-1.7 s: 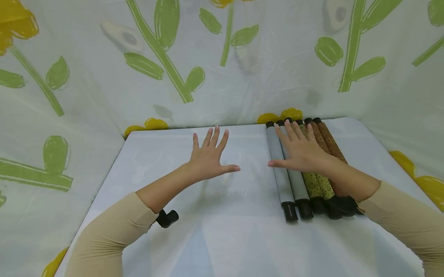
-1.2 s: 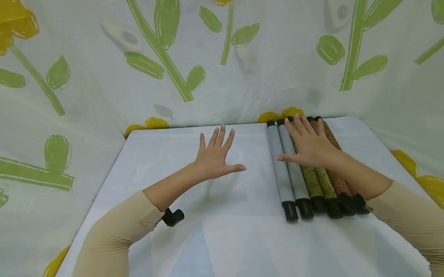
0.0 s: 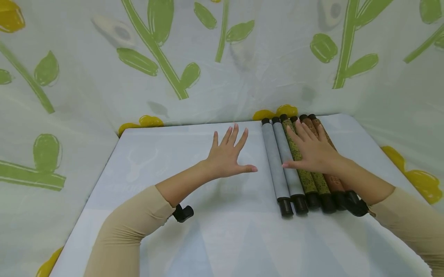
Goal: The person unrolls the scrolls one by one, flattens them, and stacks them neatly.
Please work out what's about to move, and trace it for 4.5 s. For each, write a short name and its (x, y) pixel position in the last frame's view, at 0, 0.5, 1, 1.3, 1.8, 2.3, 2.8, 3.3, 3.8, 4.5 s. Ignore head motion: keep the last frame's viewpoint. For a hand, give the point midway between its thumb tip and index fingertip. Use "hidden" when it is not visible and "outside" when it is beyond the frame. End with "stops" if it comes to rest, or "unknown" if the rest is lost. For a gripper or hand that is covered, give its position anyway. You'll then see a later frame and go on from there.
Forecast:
gray scroll with black end caps: (283, 165) (283, 165) (283, 165) (283, 165) (283, 165) (282, 164) (280, 164) (277, 165) (275, 166) (270, 167)
left hand: (251, 149) (256, 152) (266, 159) (274, 160) (282, 166) (285, 170) (283, 170) (280, 171) (277, 171) (273, 173)
right hand: (285, 145) (286, 151) (283, 158) (283, 159) (281, 161) (282, 163) (276, 162) (273, 163) (272, 163) (268, 166)

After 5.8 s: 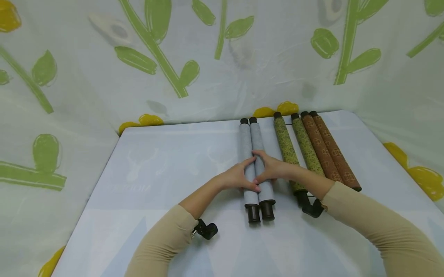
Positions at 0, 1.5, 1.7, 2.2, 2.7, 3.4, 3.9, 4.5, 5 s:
gray scroll with black end caps: (254, 166) (224, 163) (217, 164) (204, 163) stops
left hand: (257, 172) (225, 169) (218, 170) (205, 171) (200, 172) (200, 173) (202, 175) (199, 175) (196, 172)
right hand: (252, 165) (221, 164) (214, 165) (201, 164) (197, 167) (201, 167) (204, 167) (206, 166) (208, 164)

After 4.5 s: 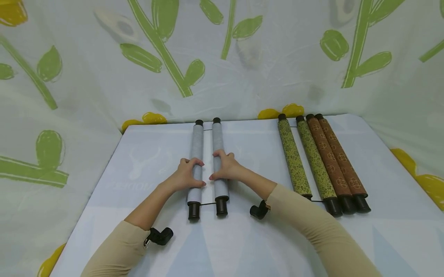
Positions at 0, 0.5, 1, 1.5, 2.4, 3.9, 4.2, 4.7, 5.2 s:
left hand: (202, 176) (199, 172) (201, 173) (198, 174) (197, 171) (188, 169) (189, 169) (185, 169) (181, 165)
right hand: (210, 166) (211, 165) (212, 164) (214, 164) (216, 162) (221, 163) (221, 163) (226, 161) (232, 160)

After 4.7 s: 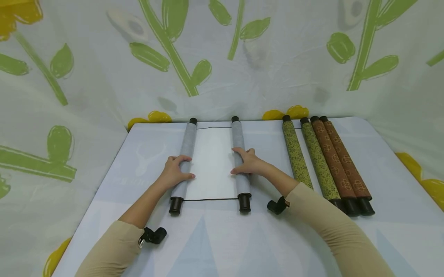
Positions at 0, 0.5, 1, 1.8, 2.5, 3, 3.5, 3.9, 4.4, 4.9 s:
left hand: (190, 168) (186, 164) (191, 167) (183, 165) (183, 164) (180, 165) (174, 162) (176, 164) (170, 162) (164, 161)
right hand: (230, 160) (236, 159) (233, 160) (242, 155) (244, 155) (246, 156) (251, 156) stops

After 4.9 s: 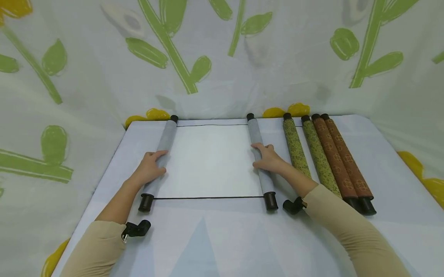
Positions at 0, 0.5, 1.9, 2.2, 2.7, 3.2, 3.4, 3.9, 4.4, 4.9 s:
left hand: (163, 161) (162, 161) (156, 163) (154, 164) (152, 163) (149, 163) (149, 166) (145, 166) (138, 163) (130, 162)
right hand: (252, 155) (256, 154) (265, 153) (266, 152) (268, 153) stops

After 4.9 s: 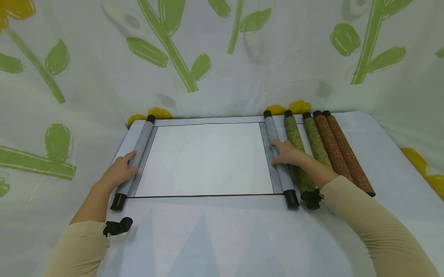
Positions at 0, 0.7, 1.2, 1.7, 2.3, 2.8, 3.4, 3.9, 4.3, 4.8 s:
left hand: (132, 160) (134, 163) (133, 163) (146, 153) (180, 156) (196, 154) (238, 153) (265, 153) (283, 152) (300, 156)
right hand: (269, 152) (270, 153) (271, 152) (275, 153) (282, 150) (296, 146) (318, 147) (333, 145) (334, 146) (331, 149)

